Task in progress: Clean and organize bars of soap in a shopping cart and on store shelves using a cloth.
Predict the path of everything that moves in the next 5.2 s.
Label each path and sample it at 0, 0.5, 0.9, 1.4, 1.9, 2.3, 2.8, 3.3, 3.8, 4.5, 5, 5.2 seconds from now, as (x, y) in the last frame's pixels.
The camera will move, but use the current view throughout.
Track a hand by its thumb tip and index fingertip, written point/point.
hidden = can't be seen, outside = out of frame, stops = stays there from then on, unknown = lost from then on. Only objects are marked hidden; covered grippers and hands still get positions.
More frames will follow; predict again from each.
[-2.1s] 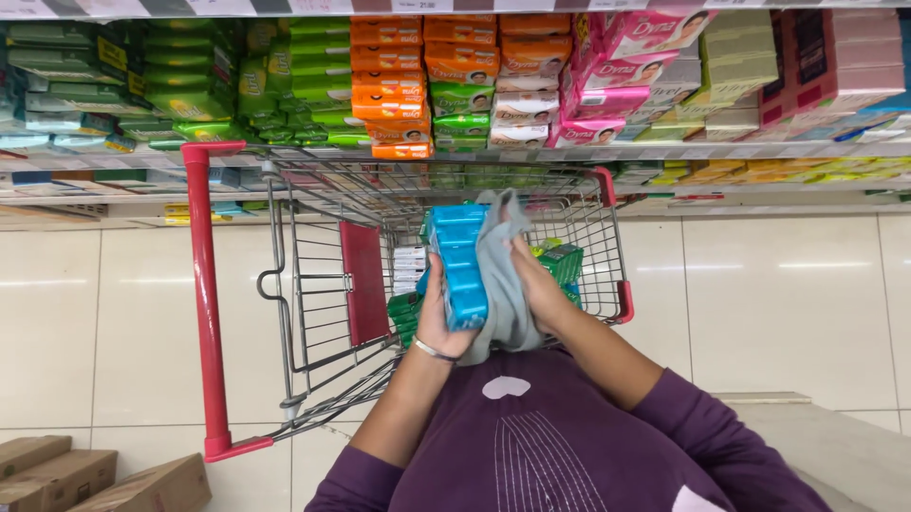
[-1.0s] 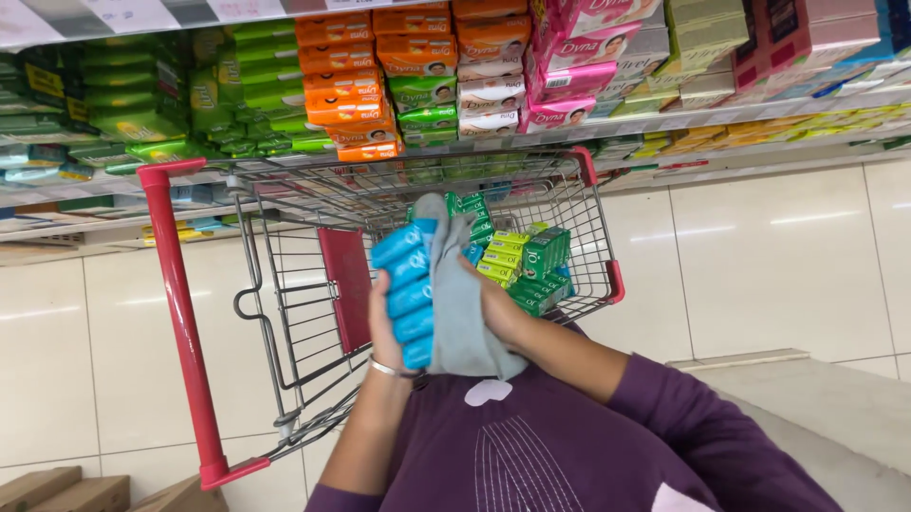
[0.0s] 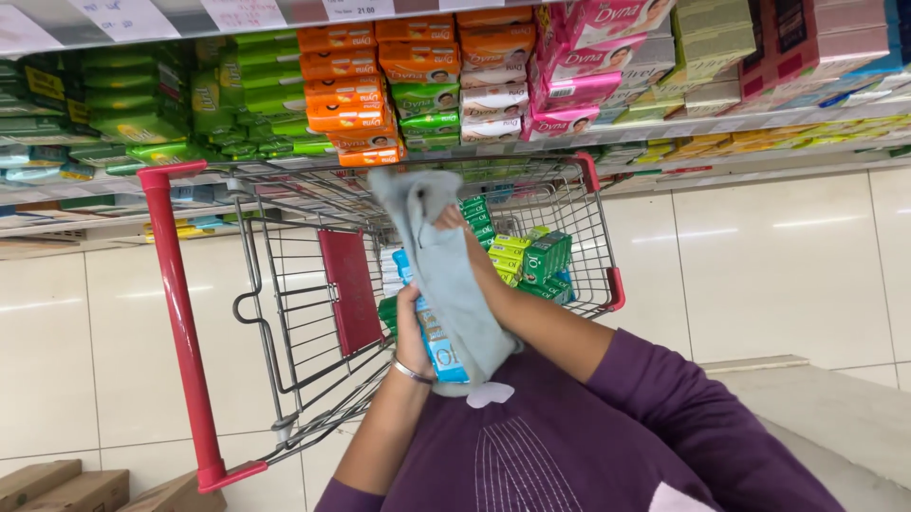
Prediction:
grey cloth: (448, 270) (472, 299) (488, 290) (480, 289) (484, 284) (489, 305) stops
blue Jo soap multipack: (431, 327) (453, 331) (440, 310) (424, 273) (421, 264) (448, 256) (507, 194) outside outside outside hidden hidden
left hand: (407, 281)/(443, 265) (430, 293)/(472, 289) (446, 293)/(433, 271) (414, 271)/(414, 250) (398, 251)/(417, 244) (417, 253)/(438, 241) (473, 238)/(418, 182) (608, 75)/outside outside outside (500, 200)/(497, 159) (464, 252)/(448, 224)
right hand: (436, 278)/(433, 241) (447, 270)/(438, 255) (453, 289)/(444, 271) (462, 304)/(453, 284) (486, 301)/(480, 281) (492, 284)/(494, 258) (524, 256)/(546, 190) (638, 73)/outside outside outside (520, 181)/(507, 140) (464, 240)/(452, 215)

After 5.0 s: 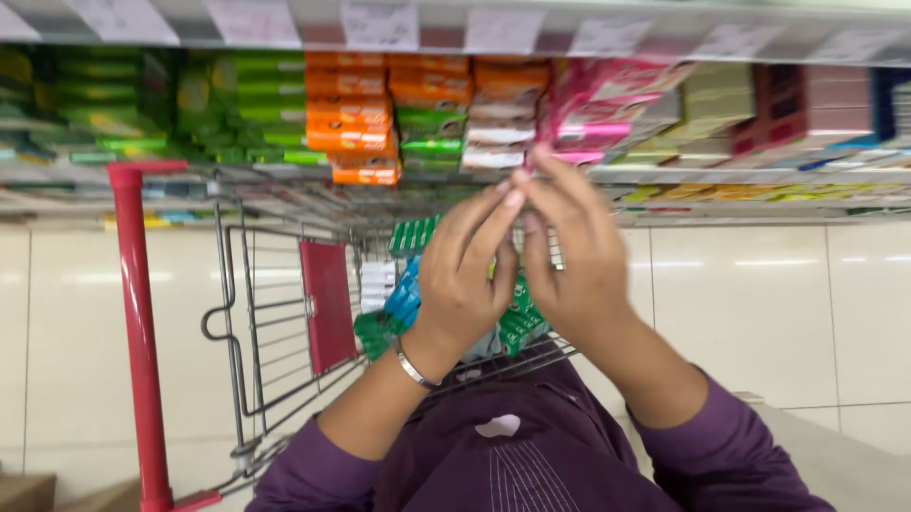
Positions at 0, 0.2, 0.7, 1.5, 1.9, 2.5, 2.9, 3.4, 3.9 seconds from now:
grey cloth: (484, 344) (484, 344) (484, 344) (484, 344) (413, 287) (411, 296) (384, 295) (346, 359) (404, 317)
blue Jo soap multipack: hidden hidden (419, 309) (411, 304) (415, 296) (411, 295) (407, 308) (407, 276) (385, 325)
left hand: (505, 230)/(512, 190) (453, 270)/(440, 240) (421, 292)/(380, 290) (439, 290)/(387, 287) (433, 298)/(399, 290) (427, 282)/(398, 296) (384, 312)/(385, 294) (401, 287)/(409, 271) (344, 312)/(369, 293)
right hand: (530, 214)/(525, 173) (454, 258)/(445, 230) (431, 321)/(431, 290) (458, 335)/(444, 318) (466, 301)/(457, 275) (460, 311)/(457, 302) (487, 282)/(467, 263) (454, 337)/(412, 299) (520, 282)/(503, 258)

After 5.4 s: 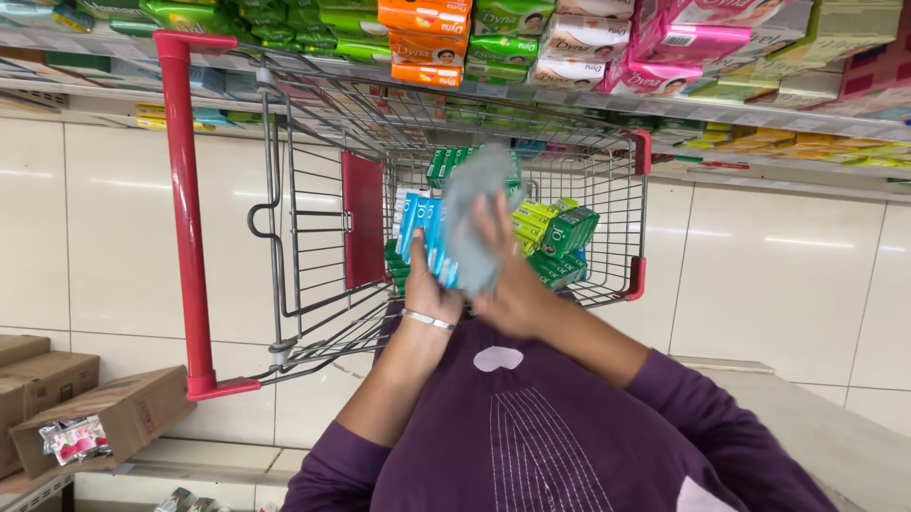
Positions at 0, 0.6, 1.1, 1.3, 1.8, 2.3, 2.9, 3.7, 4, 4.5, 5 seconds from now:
grey cloth: (477, 213) (454, 223) (438, 241) (439, 191) (443, 232) (434, 257) (478, 266) (512, 290) stops
blue Jo soap multipack: (430, 239) (415, 223) (399, 207) (468, 287) (443, 277) (399, 232) (425, 251) (487, 238) (500, 213) (597, 90) outside
left hand: (416, 231)/(452, 220) (392, 223)/(449, 201) (393, 219)/(443, 196) (423, 233)/(464, 222) (408, 230)/(436, 224) (388, 233)/(408, 215) (389, 242)/(417, 223) (478, 243)/(470, 222) (492, 237)/(465, 196) (566, 170)/(530, 46) unknown
right hand: (486, 272)/(487, 199) (458, 297)/(445, 245) (463, 292)/(450, 240) (466, 203)/(454, 164) (462, 242)/(456, 208) (460, 257)/(451, 229) (499, 271)/(487, 228) (496, 266)/(491, 228) (510, 246)/(506, 203) (599, 183)/(613, 100) outside

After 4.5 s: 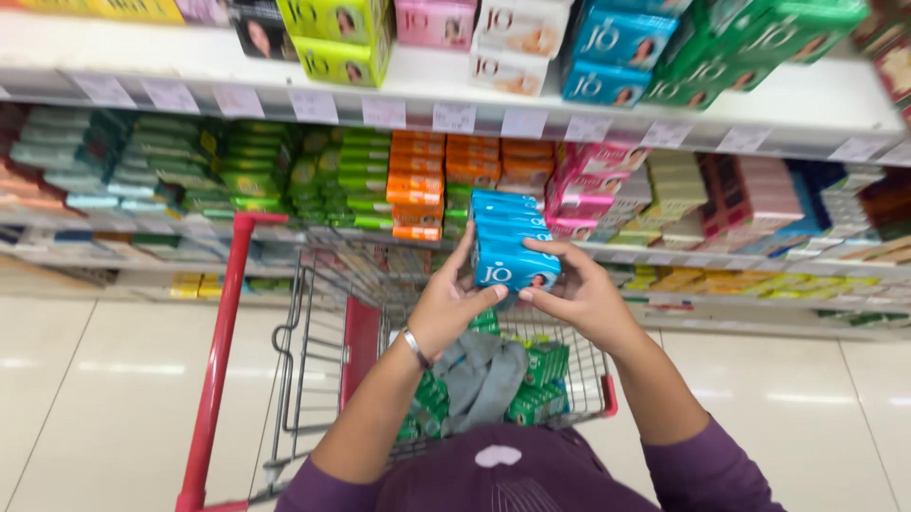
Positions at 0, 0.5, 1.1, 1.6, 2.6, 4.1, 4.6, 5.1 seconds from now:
grey cloth: (477, 378) (477, 378) (477, 378) (477, 378) (477, 378) (395, 310) (448, 316) (454, 322)
blue Jo soap multipack: (512, 243) (681, 33) outside outside hidden hidden hidden hidden
green Jo soap multipack: hidden hidden hidden hidden (427, 391) (425, 368) (433, 368) (446, 380)
left hand: (501, 292)/(470, 222) (617, 142)/(599, 13) (639, 18)/outside outside (412, 345)/(403, 338) (410, 350)/(404, 344) (406, 341)/(407, 326) (408, 344)/(443, 337)
right hand: (526, 300)/(524, 248) (656, 152)/(688, 79) (679, 22)/outside outside (418, 344)/(412, 336) (429, 365)/(421, 340) (449, 346)/(444, 332) (451, 345)/(442, 338)

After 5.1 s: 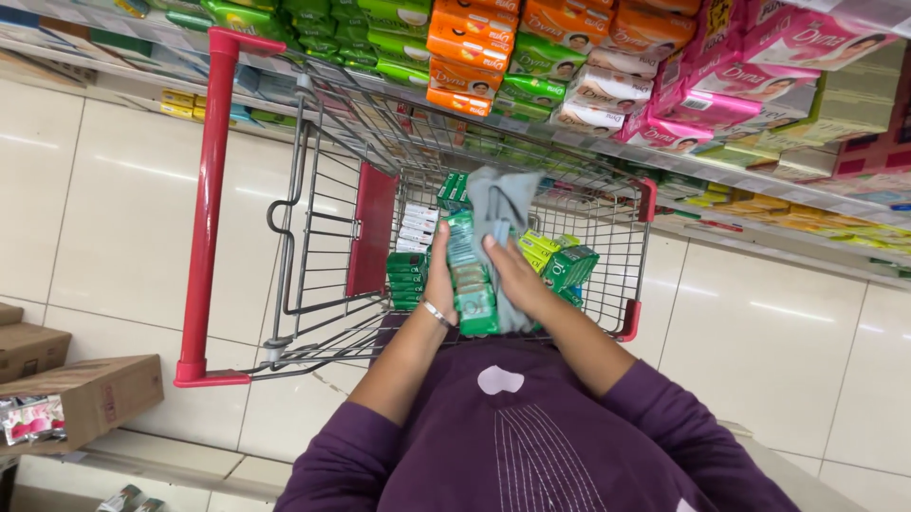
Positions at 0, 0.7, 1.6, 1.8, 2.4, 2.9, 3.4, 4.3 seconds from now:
grey cloth: (503, 220) (516, 212) (503, 287) (505, 284) (722, 251) stops
green Jo soap multipack: (471, 274) (484, 310) (439, 246) (432, 232) (485, 258) (629, 193) outside outside
left hand: (436, 227)/(475, 225) (471, 236)/(503, 241) (397, 229)/(412, 222) (394, 206)/(398, 209) (459, 213)/(481, 233) (611, 255)/(600, 165) outside outside
right hand: (486, 240)/(475, 227) (502, 252)/(508, 221) (500, 255)/(482, 255) (514, 253)/(495, 255) (482, 292)/(494, 243) (609, 260)/(656, 201) outside outside

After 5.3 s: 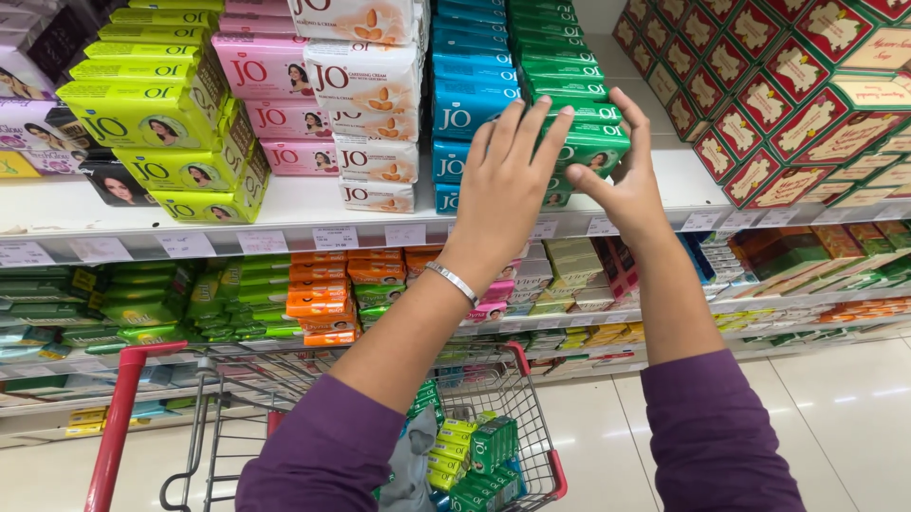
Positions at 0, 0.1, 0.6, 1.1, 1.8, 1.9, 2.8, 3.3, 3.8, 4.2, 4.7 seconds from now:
grey cloth: (410, 462) (410, 462) (410, 462) (410, 462) (410, 462) (410, 462) (385, 459) (409, 472) (416, 468) (381, 459) (363, 470)
blue Jo soap multipack: (380, 439) (380, 439) (380, 439) (380, 439) (380, 439) (380, 439) (380, 439) (396, 423) (384, 429) (353, 435) (363, 429)
left hand: (540, 163)/(564, 107) (541, 161)/(566, 105) (544, 173)/(562, 99) (548, 167)/(561, 100) (533, 211)/(535, 146) (505, 266)/(496, 216) (386, 473)/(379, 463) (411, 430)/(403, 439) (405, 427)/(391, 447) (375, 442)/(363, 446) (390, 448)/(365, 432)
right hand: (567, 171)/(617, 91) (570, 170)/(614, 94) (593, 165)/(622, 96) (586, 163)/(615, 100) (586, 181)/(640, 125) (591, 220)/(631, 185) (405, 450)/(397, 419) (442, 451)/(431, 454) (437, 465)/(445, 428) (430, 461)/(421, 426) (393, 433)/(398, 413)

